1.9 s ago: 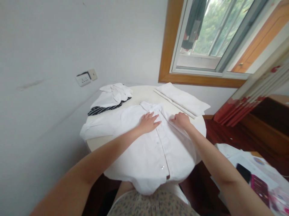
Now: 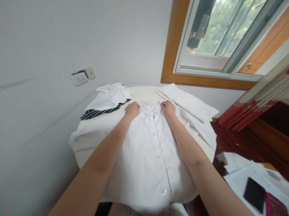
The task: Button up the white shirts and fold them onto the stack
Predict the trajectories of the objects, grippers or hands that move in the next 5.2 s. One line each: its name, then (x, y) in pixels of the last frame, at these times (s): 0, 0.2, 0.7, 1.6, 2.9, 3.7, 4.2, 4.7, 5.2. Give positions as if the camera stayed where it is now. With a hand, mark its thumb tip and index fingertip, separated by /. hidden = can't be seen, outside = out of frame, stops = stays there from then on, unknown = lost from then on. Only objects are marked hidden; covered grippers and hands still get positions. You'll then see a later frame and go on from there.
left hand: (140, 106)/(138, 106) (138, 104)/(137, 103) (141, 110)/(141, 105) (162, 131)/(162, 122) (141, 121)/(136, 113) (138, 122)/(136, 115) (145, 108)/(147, 107) (143, 110)/(144, 109) (147, 115)/(149, 110)

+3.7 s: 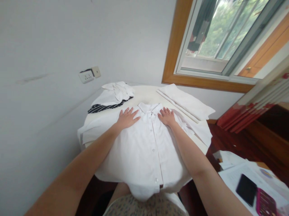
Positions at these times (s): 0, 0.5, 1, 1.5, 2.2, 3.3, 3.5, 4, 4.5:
left hand: (139, 117)/(138, 111) (146, 105)/(148, 104) (144, 107)/(145, 106) (147, 111)/(150, 108) (150, 115)/(149, 110) (157, 124)/(155, 113) (157, 124)/(155, 114) (157, 123)/(156, 114) (123, 110)/(121, 109)
right hand: (158, 114)/(160, 110) (164, 111)/(163, 107) (156, 107)/(155, 107) (157, 107)/(157, 107) (158, 107)/(156, 104) (169, 115)/(172, 111) (168, 113)/(171, 111) (165, 111)/(167, 107) (144, 120)/(144, 114)

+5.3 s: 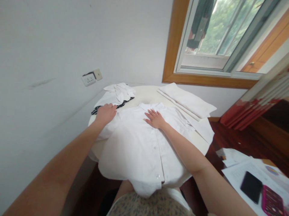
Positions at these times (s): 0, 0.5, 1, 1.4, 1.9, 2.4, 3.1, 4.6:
left hand: (119, 110)/(117, 109) (141, 115)/(139, 109) (141, 113)/(140, 108) (148, 113)/(150, 109) (157, 118)/(155, 111) (155, 118)/(153, 111) (150, 110)/(150, 108) (150, 110)/(150, 108)

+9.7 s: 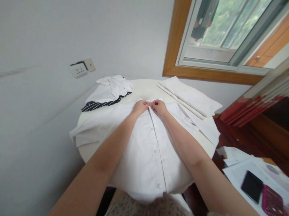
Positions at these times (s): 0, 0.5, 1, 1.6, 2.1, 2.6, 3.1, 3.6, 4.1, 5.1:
white button-up shirt: (149, 147) (150, 147) (149, 147) (149, 147) (150, 147) (150, 146) (149, 144) (148, 142) stops
left hand: (151, 103)/(150, 105) (150, 103)/(149, 105) (149, 103)/(150, 105) (148, 104)/(150, 105) (149, 106)/(149, 105) (146, 104)/(147, 104) (144, 108)/(146, 103) (145, 106)/(146, 104) (146, 112)/(148, 109) (150, 111)/(149, 111)
right hand: (151, 105)/(151, 106) (150, 105)/(151, 106) (151, 103)/(152, 107) (151, 105)/(151, 106) (151, 106)/(151, 106) (152, 104)/(152, 106) (152, 102)/(152, 103) (155, 107)/(153, 103) (149, 115)/(152, 111) (155, 111)/(155, 115)

